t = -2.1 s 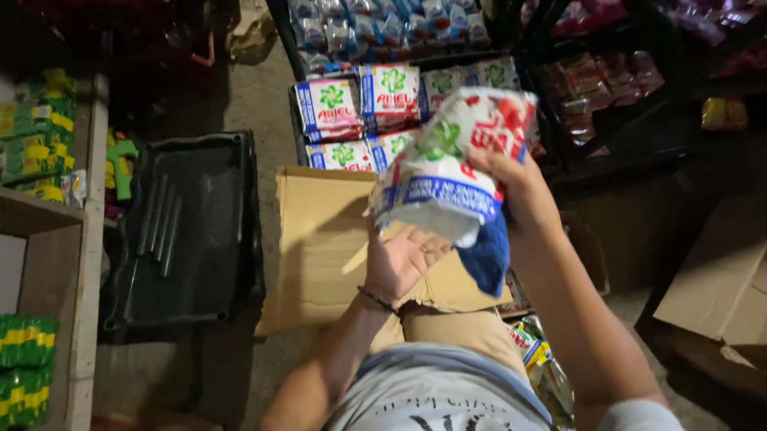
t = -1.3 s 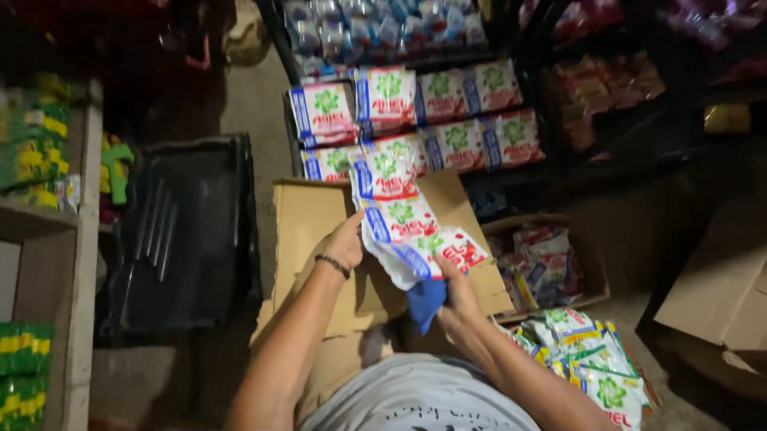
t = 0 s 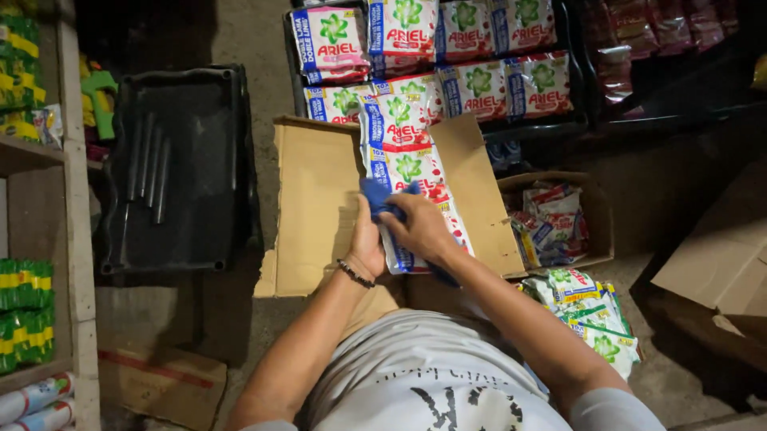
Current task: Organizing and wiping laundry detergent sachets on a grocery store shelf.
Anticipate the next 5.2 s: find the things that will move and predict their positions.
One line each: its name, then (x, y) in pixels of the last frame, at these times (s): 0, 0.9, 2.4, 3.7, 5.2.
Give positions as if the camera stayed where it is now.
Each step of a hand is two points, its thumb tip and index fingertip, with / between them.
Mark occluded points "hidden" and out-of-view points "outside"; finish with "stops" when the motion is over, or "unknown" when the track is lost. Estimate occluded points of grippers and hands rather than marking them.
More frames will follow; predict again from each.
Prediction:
red and white Ariel sachet strip: (410, 174) (412, 180) (412, 195) (416, 206) (415, 202)
blue cloth: (393, 206) (440, 203) (462, 191) (438, 166) (463, 163)
left hand: (355, 191)/(399, 193) (414, 243)/(414, 219) (406, 235)/(404, 229) (408, 254)/(406, 242) (406, 251)/(399, 230)
right hand: (384, 220)/(386, 206) (451, 210)/(448, 198) (475, 212)/(473, 198) (415, 172)/(401, 163) (433, 167)/(422, 167)

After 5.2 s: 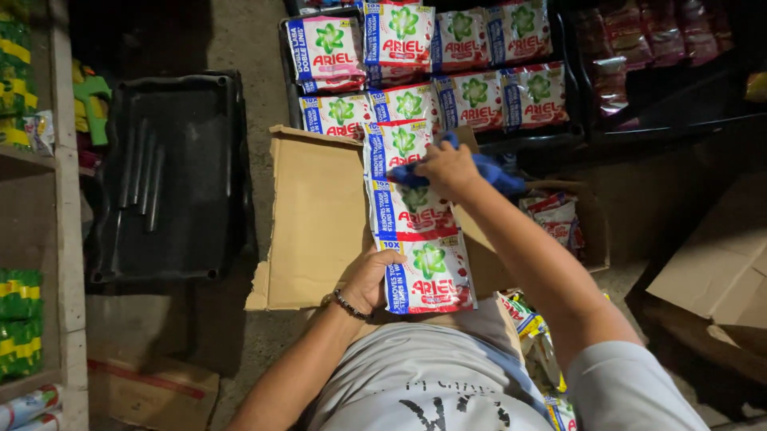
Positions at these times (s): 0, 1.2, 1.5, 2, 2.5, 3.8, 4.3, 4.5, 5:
red and white Ariel sachet strip: (413, 210) (412, 207) (416, 200) (423, 210) (435, 236) (445, 256) (448, 262) (442, 257) (441, 259)
blue cloth: (461, 170) (452, 277) (470, 208) (488, 319) (530, 350) (439, 176) (475, 217) (456, 188) (459, 197)
left hand: (404, 259)/(397, 237) (403, 256)/(399, 240) (406, 247)/(406, 236) (398, 235)/(407, 233) (406, 210)/(407, 205) (419, 256)/(416, 236) (420, 246)/(417, 229) (418, 248)/(413, 231) (417, 244)/(411, 228)
right hand: (431, 174)/(420, 173) (465, 266)/(454, 265) (472, 201)/(469, 189) (457, 249)/(459, 242) (480, 293)/(473, 285) (406, 179)/(407, 173) (434, 220)/(432, 217) (418, 189)/(415, 189) (421, 202)/(422, 201)

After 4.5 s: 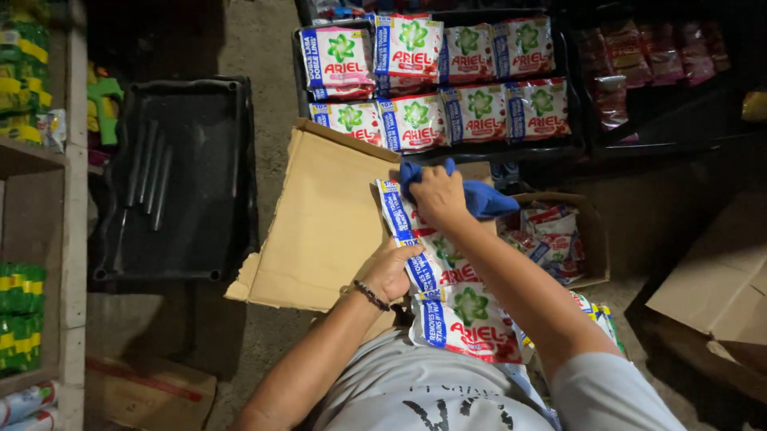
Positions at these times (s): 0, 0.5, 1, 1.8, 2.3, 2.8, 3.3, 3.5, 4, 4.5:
red and white Ariel sachet strip: (443, 261) (442, 264) (443, 267) (452, 258) (432, 247) (378, 151) (407, 168) (461, 162) (444, 165) (441, 180)
blue cloth: (461, 192) (465, 200) (489, 237) (461, 199) (494, 295) (460, 288) (464, 315) stops
left hand: (420, 251)/(416, 235) (420, 248)/(414, 232) (425, 254)/(417, 232) (422, 248)/(414, 227) (406, 232)/(397, 212) (329, 192)/(321, 139) (345, 184)/(330, 137) (411, 187)/(398, 118) (389, 185)/(381, 137) (387, 253)/(400, 213)
right hand: (422, 193)/(419, 193) (424, 207)/(425, 206) (447, 241)/(447, 238) (447, 215)/(445, 199) (487, 322)/(480, 313) (440, 315)/(428, 289) (492, 221)/(477, 212) (596, 167)/(488, 148) (501, 156)/(508, 113) (506, 132)/(510, 97)

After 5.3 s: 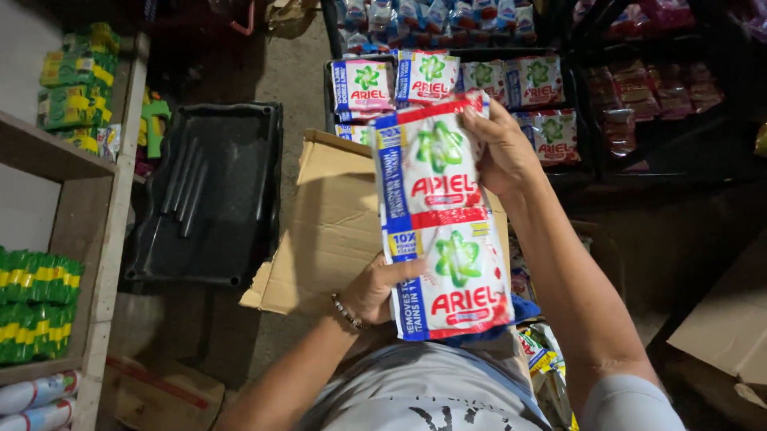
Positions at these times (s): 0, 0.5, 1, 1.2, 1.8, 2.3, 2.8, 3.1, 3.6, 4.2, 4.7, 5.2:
red and white Ariel sachet strip: (439, 210) (438, 264) (434, 265) (430, 251) (425, 171) (435, 238) (433, 234) (420, 225) (428, 223) (445, 201) (424, 178) (369, 150)
left hand: (421, 271)/(434, 249) (420, 325)/(441, 304) (415, 330)/(433, 307) (413, 327)/(432, 304) (390, 230)/(415, 213) (388, 192)/(409, 189) (391, 228)/(418, 222) (369, 212)/(399, 209) (405, 218)/(400, 215) (429, 192)/(418, 197) (410, 166)/(396, 170) (355, 150)/(347, 148)
right hand: (464, 117)/(459, 107) (466, 209)/(471, 208) (424, 189)/(426, 182) (439, 159)/(439, 158) (495, 88)/(502, 89) (476, 315)/(459, 292) (469, 149)/(464, 130) (449, 213)/(453, 191) (450, 233)/(460, 206) (476, 197)/(476, 197) (454, 174)/(453, 174) (417, 122)/(421, 134)

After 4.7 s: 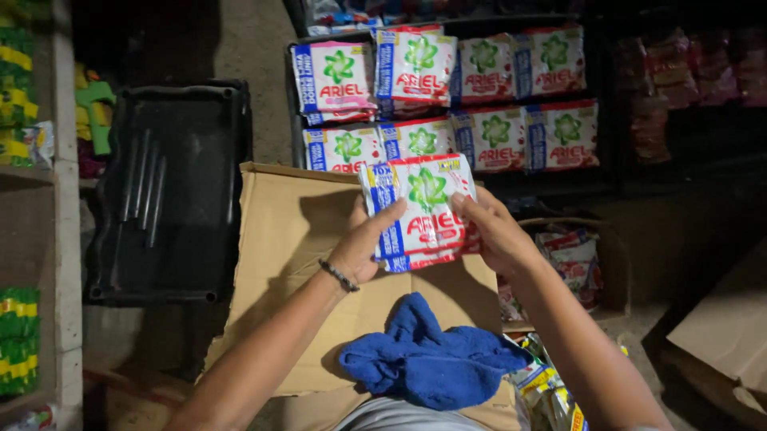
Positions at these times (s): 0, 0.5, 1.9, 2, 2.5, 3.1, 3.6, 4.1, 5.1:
red and white Ariel sachet strip: (422, 211) (353, 170) (322, 161) (321, 158) (321, 106) (344, 76) (344, 77) (341, 54) (341, 54)
left hand: (404, 201)/(387, 195) (335, 168)/(325, 162) (297, 163)/(300, 157) (293, 156)/(296, 150) (295, 105)/(301, 103) (322, 63)/(308, 60) (336, 119)/(324, 61) (335, 112)/(296, 60) (276, 264)/(256, 230)
right hand: (459, 200)/(457, 190) (411, 123)/(417, 130) (420, 79)/(448, 69) (420, 79)/(445, 64) (353, 105)/(361, 88) (365, 104)/(362, 68) (355, 106)/(351, 67) (387, 121)/(391, 80) (471, 287)/(487, 257)

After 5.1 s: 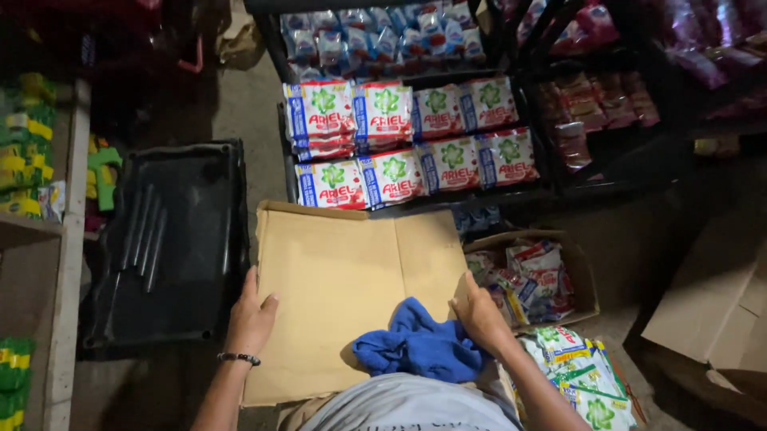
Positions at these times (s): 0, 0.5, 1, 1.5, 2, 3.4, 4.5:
blue cloth: (417, 345) (417, 345) (417, 345) (424, 345) (440, 331) hidden (438, 303)
flattened cardboard sheet: (360, 299) (367, 305) (367, 312) (356, 297) (364, 278) (316, 262) (342, 250)
left hand: (274, 298)/(253, 268) (282, 293)/(257, 265) (363, 262)/(354, 237) (376, 249)/(362, 223) (405, 259)/(405, 243) (388, 327)/(393, 317) (429, 312)/(425, 275)
right hand: (455, 303)/(466, 275) (457, 301)/(471, 272) (456, 304)/(467, 274) (418, 358)/(417, 333) (471, 307)/(469, 286) (494, 252)/(493, 246) (555, 305)/(558, 297)

